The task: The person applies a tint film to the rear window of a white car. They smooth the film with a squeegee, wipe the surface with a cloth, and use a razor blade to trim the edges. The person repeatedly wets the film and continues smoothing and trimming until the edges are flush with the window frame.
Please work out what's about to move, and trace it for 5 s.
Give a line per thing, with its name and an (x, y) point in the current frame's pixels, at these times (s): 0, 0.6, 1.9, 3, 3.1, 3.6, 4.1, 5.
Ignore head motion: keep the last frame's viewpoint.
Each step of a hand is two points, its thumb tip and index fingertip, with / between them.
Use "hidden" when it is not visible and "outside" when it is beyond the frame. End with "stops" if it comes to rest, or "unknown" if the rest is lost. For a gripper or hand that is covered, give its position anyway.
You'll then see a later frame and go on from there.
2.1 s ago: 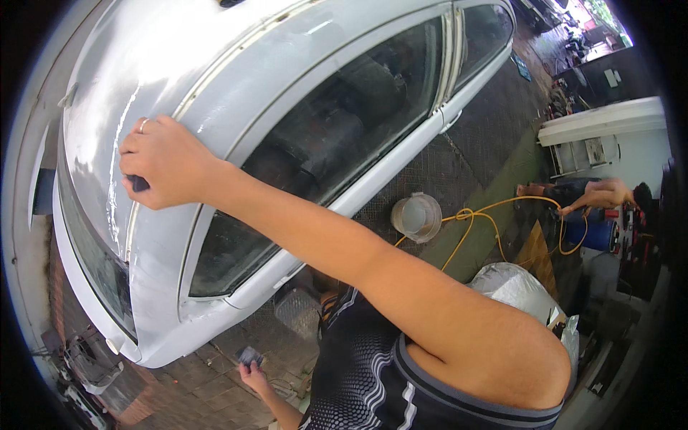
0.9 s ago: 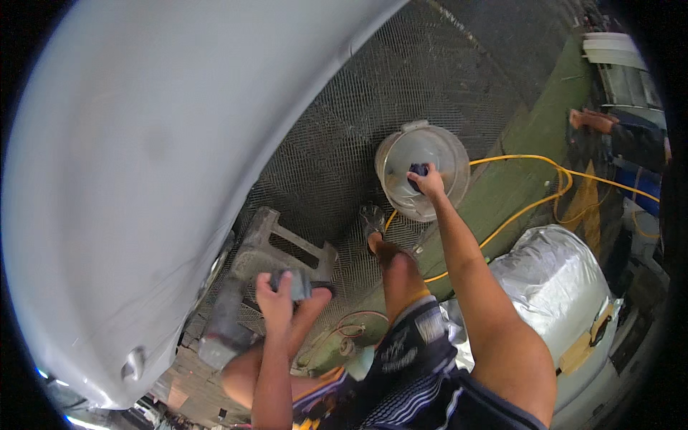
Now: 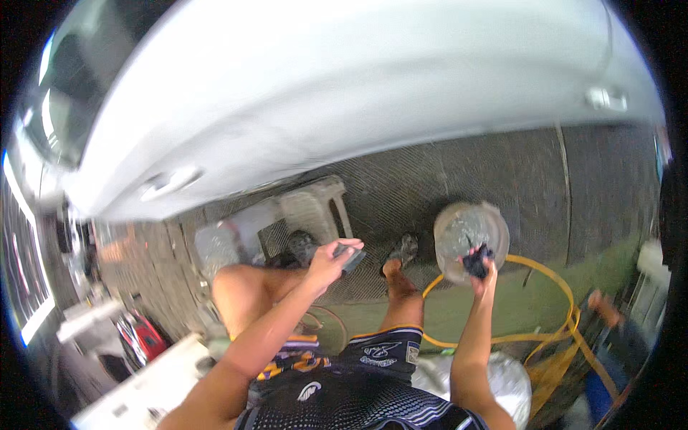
dark wet cloth: (476, 261) (197, 289) hidden hidden hidden hidden hidden hidden
dark gray sanding block: (349, 257) (215, 260) hidden hidden hidden (31, 146) (56, 213) (206, 328)
left hand: (352, 251)/(354, 243) (204, 254)/(210, 236) unknown
right hand: (484, 258)/(482, 242) (198, 233)/(189, 257) unknown

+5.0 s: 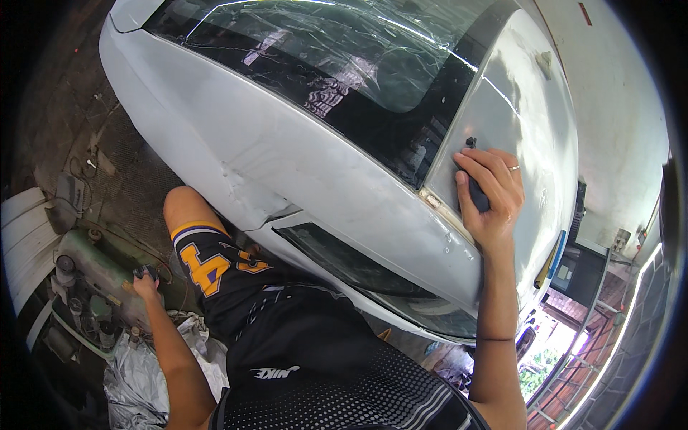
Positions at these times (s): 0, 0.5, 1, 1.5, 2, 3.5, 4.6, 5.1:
dark wet cloth: (476, 189) (476, 192) (463, 174) (516, 198) (531, 217) stops
dark gray sanding block: (146, 275) (147, 270) (147, 266) (118, 245) (485, 184) (527, 198) (515, 210) (516, 208)
left hand: (145, 267)/(141, 266) (150, 261)/(147, 264) (145, 259)/(145, 260) (115, 237)/(113, 236) (485, 194)/(482, 164) (519, 182)/(542, 175) (524, 205)/(535, 190) (492, 225)/(535, 192)
right hand: (464, 172)/(462, 159) (464, 177)/(459, 162) (455, 187)/(437, 183) (506, 191)/(508, 181) (513, 227)/(537, 205) (541, 205)/(531, 182) (531, 198)/(520, 185) (533, 211)/(520, 191)

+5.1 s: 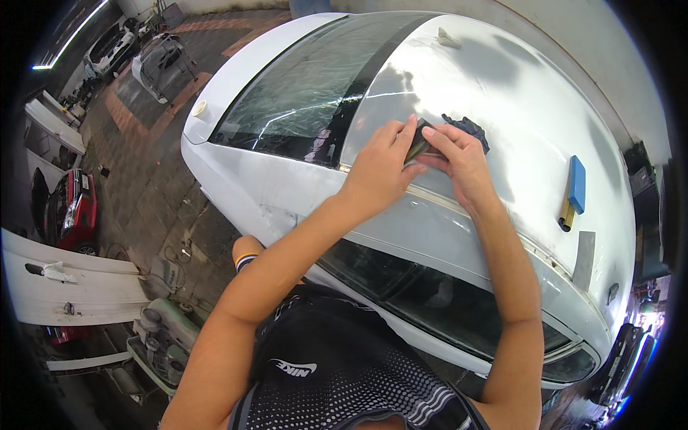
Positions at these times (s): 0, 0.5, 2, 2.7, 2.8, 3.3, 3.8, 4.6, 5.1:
dark gray sanding block: (419, 141) (433, 157) (364, 166) (357, 164) (357, 163) (358, 165) (359, 165) (359, 159) (356, 164)
left hand: (418, 169)/(415, 118) (313, 136)/(306, 118) (325, 120)/(317, 114) (323, 120)/(315, 113) (323, 120)/(314, 113) (324, 120)/(315, 113) (320, 119)/(310, 114) stops
right hand: (428, 131)/(420, 129) (424, 159)/(420, 149) (371, 154)/(352, 157) (361, 158)/(349, 159) (360, 155)/(349, 157) (364, 157)/(348, 158) (366, 158)/(350, 160) (368, 148)/(348, 153) (363, 155)/(346, 158)

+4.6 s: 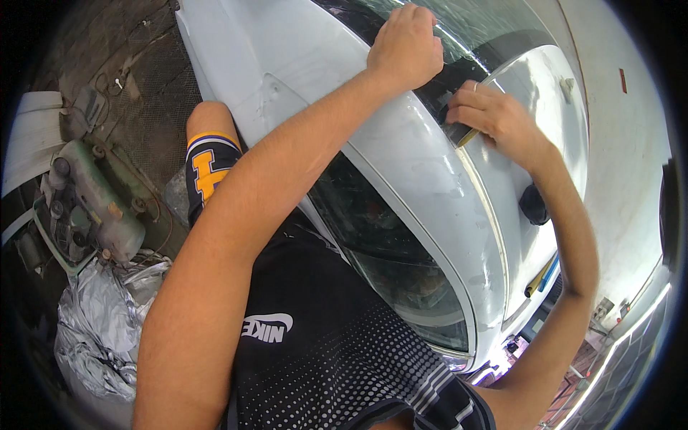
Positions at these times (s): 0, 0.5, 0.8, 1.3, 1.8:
dark gray sanding block: (459, 129) (454, 133) (459, 123) (460, 123) (462, 114)

